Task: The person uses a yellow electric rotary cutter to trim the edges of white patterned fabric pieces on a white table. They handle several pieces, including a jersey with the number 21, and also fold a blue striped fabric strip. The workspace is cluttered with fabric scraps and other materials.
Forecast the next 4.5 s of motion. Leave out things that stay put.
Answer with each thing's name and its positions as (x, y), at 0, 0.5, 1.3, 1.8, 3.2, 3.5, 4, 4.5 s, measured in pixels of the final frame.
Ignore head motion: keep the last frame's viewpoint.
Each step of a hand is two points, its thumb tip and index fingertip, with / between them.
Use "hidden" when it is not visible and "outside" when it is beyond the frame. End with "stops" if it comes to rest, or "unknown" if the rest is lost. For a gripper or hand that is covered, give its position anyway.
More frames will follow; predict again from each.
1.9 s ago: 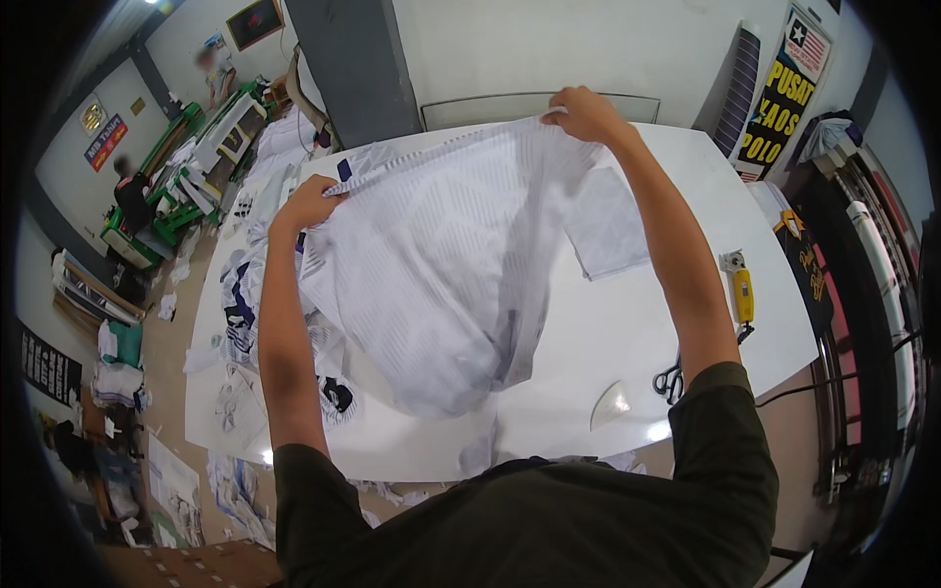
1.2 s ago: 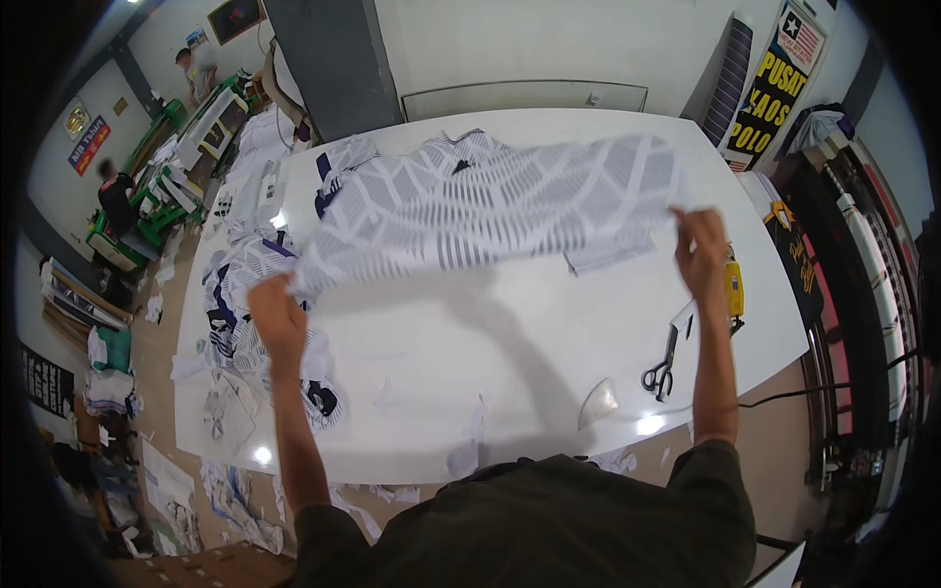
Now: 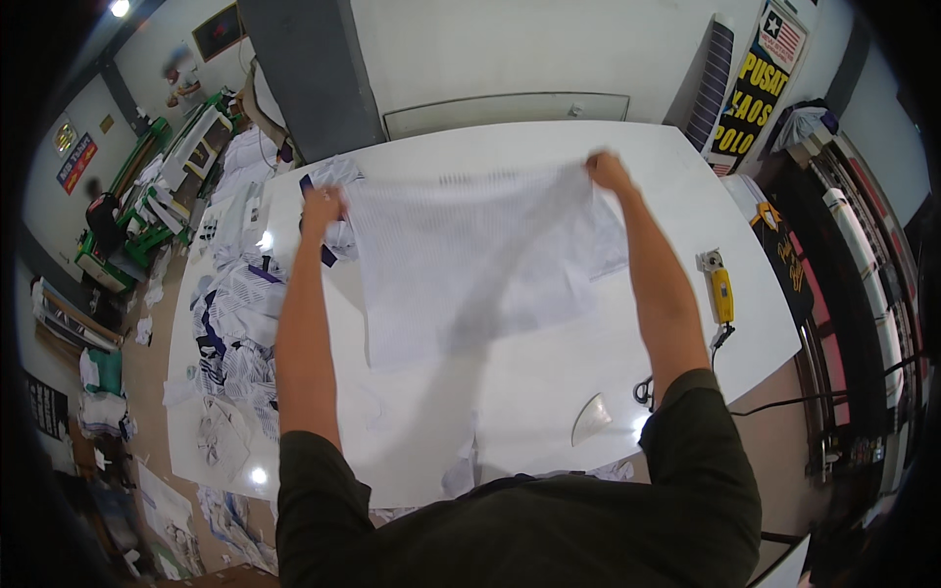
white patterned jersey panel, NATHAN 20: (470, 257) (488, 170) (470, 304) (461, 321) stops
white patterned jersey panel, VAL 88: (247, 375) (247, 375) (247, 375) (247, 375) (231, 375) (282, 343) (366, 277) (398, 273)
left hand: (341, 195)/(335, 199) (221, 257)/(228, 247) (387, 417)/(381, 420) (393, 430)/(384, 421) (118, 314)/(125, 332) (187, 318)/(164, 306) (269, 263)/(276, 247) (181, 221)/(194, 205)
right hand: (585, 166)/(587, 166) (724, 196)/(722, 187) (586, 411)/(590, 389) (593, 404)/(599, 380) (235, 393)/(231, 370) (191, 268)/(226, 266) (243, 149)/(291, 172) (510, 176)/(515, 163)

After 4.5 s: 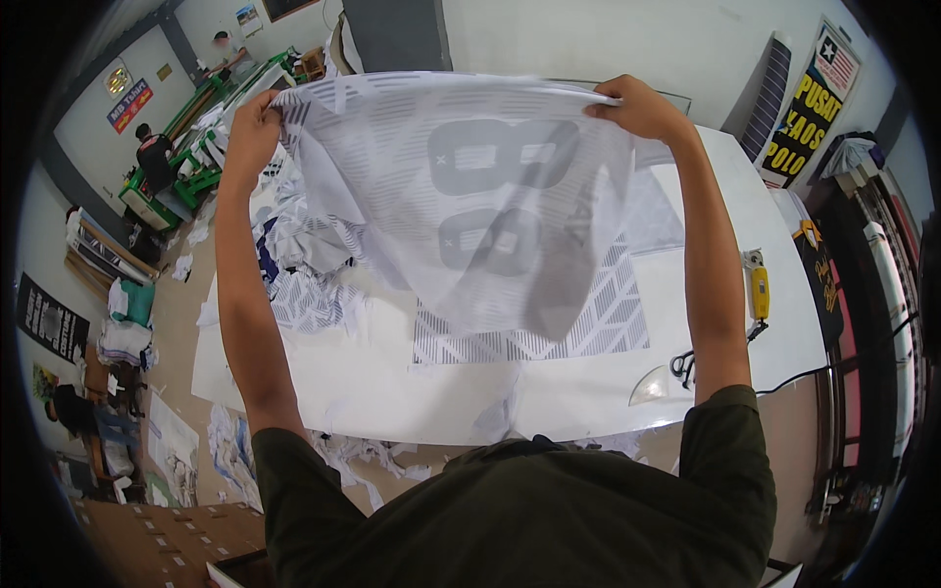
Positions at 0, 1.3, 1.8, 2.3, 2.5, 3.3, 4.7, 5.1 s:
white patterned jersey panel, VAL 88: (470, 198) (505, 229) (525, 266) (527, 269) (530, 267) (541, 277) (524, 160) (518, 218)
left hand: (273, 112)/(288, 100) (507, 323)/(523, 292) (514, 388)/(509, 388) (425, 266)/(417, 267) (430, 268)/(424, 267) (402, 343)/(398, 348) (339, 176)/(340, 175) (397, 272)/(395, 278)
right hand: (592, 116)/(596, 108) (612, 278)/(560, 285) (580, 359)/(578, 353) (594, 370)/(592, 365) (600, 370)/(599, 366) (663, 364)/(659, 363) (683, 157)/(677, 160) (625, 271)/(621, 277)

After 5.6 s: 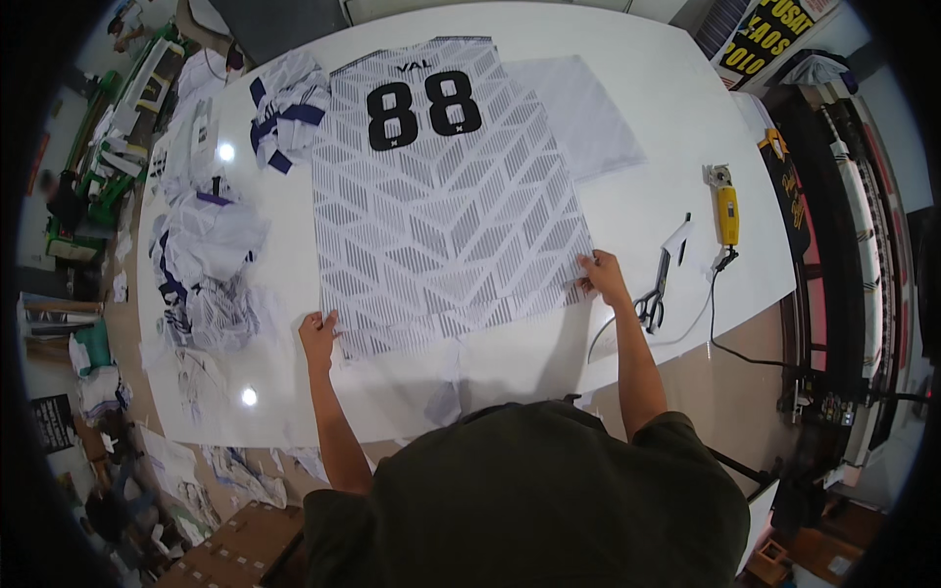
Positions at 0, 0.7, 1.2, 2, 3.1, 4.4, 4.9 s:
white patterned jersey panel, VAL 88: (441, 191) (440, 210) (440, 213) (428, 216) stops
white patterned jersey panel, KINANDARI 21: hidden hidden hidden (211, 291) (256, 329) (490, 119) (474, 131)
small white fabric scrap: (444, 397) (444, 397) (444, 397) (417, 446) hidden hidden hidden
left hand: (332, 312)/(327, 314) (340, 341)/(338, 351) (345, 346)/(339, 359) (376, 450)/(375, 451) (123, 349)/(136, 369) (248, 256)/(231, 230) (246, 118)/(250, 100)
right hand: (580, 257)/(580, 263) (598, 279)/(602, 283) (602, 280)/(606, 283) (425, 436)/(412, 432) (154, 349)/(161, 327) unknown

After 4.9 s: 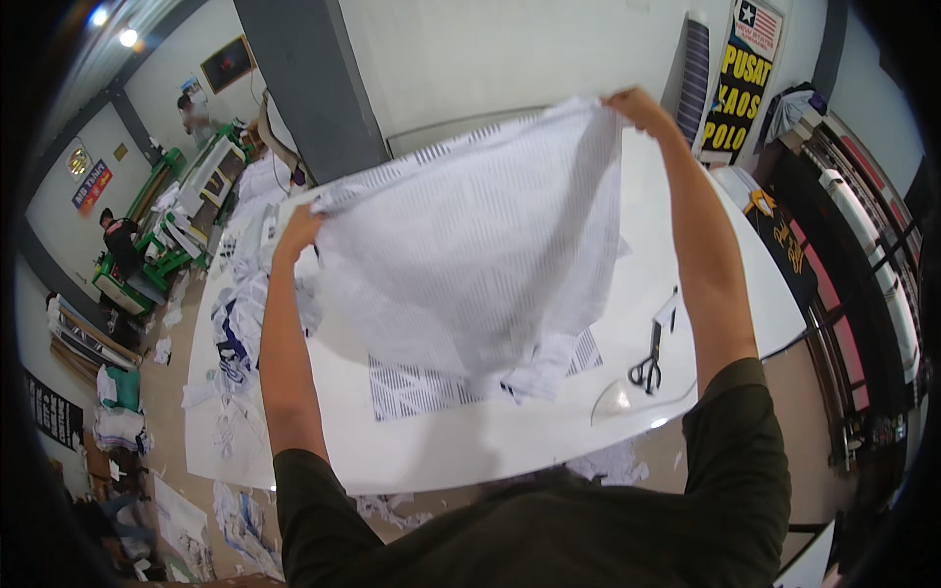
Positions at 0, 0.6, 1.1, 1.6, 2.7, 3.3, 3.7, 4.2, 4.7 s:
white patterned jersey panel, KINANDARI 21: (478, 243) (423, 127) (452, 266) (465, 296) (470, 321) (516, 341) stops
yellow electric rotary cutter: (706, 273) (706, 273) (706, 273) (706, 273) (706, 273) (708, 277) (717, 271) (667, 325) (649, 363)
black scissors: (650, 362) (650, 362) (650, 362) (650, 362) (642, 340) (662, 341) stops
clear curved template: (612, 400) (612, 400) (612, 400) (612, 400) (612, 400) (599, 408) (620, 406) (638, 405) (656, 404)
left hand: (316, 217)/(318, 206) (181, 173)/(189, 167) (339, 356)/(341, 340) (372, 393)/(370, 393) (364, 440)/(360, 440) (629, 423)/(617, 397) (665, 396)/(637, 378) (658, 419)/(650, 407) (626, 439)/(623, 442)
right hand: (596, 97)/(603, 105) (691, 53)/(681, 43) (597, 284)/(597, 283) (588, 350)/(590, 349) (632, 361)/(634, 361) (697, 270)/(706, 282) (721, 262)/(714, 272) (673, 328)/(664, 315) (667, 368)/(655, 348)

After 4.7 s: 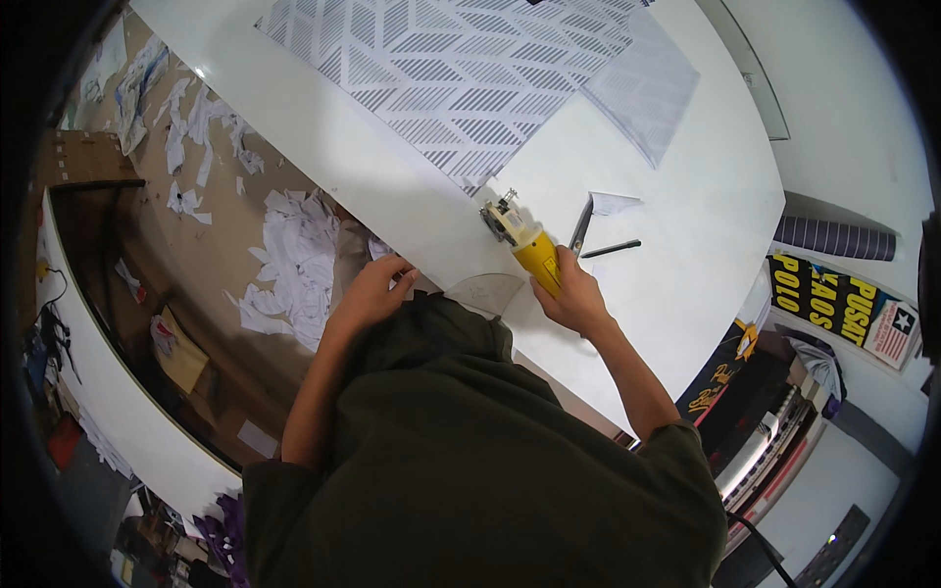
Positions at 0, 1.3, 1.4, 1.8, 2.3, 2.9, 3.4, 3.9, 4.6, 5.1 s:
yellow electric rotary cutter: (532, 250) (506, 225) (505, 224) (490, 209) (461, 187) (424, 154) (394, 128) (371, 109) (340, 83) (318, 69)
right hand: (538, 283)/(556, 253) (523, 257)/(541, 229) (521, 256)/(540, 227) (513, 243)/(533, 215) (495, 219)/(514, 191) (466, 187)/(486, 160) (441, 162)/(463, 135) (421, 141)/(443, 113) (393, 118)/(415, 89) (370, 100)/(392, 71)

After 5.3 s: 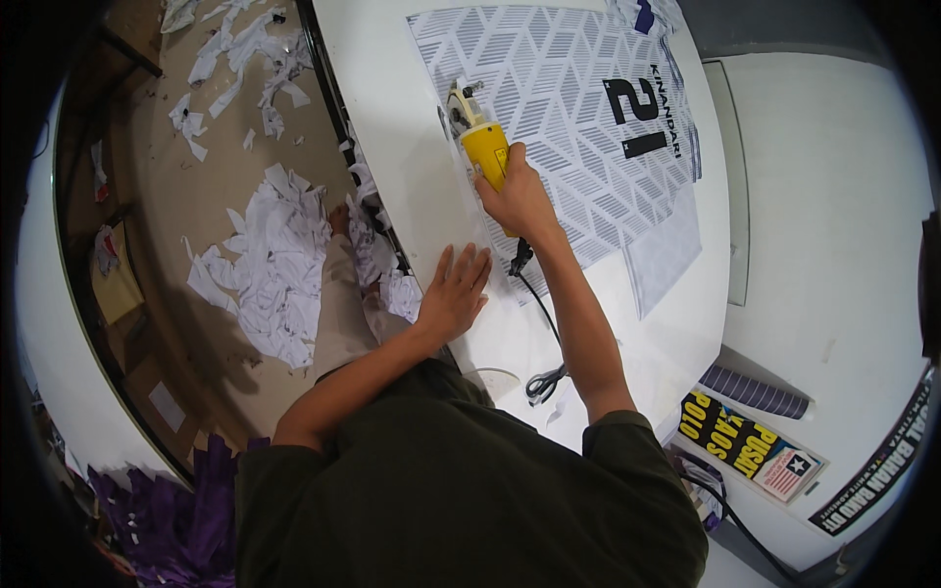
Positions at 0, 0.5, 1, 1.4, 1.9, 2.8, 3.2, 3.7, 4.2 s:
yellow electric rotary cutter: (482, 144) (468, 114) (457, 85) (447, 64) (438, 43) outside (613, 193) (622, 391) (602, 409)
thin white fabric strip: (470, 209) (470, 209) (470, 209) (470, 209) (470, 209) (476, 195) (382, 294) hidden hidden
left hand: (483, 300)/(487, 261) (485, 300)/(487, 262) (486, 301)/(490, 264) (486, 301)/(490, 264) (487, 303)/(492, 264) (484, 301)/(488, 271) (422, 352)/(424, 348) (478, 372)/(475, 364) (432, 183)/(435, 174)
right hand: (480, 179)/(511, 163) (472, 151)/(502, 138) (463, 126)/(495, 114) (458, 109)/(487, 96) (449, 86)/(480, 72) (433, 36)/(467, 28) (590, 182)/(587, 181) (610, 377)/(601, 375) (607, 405)/(588, 401)

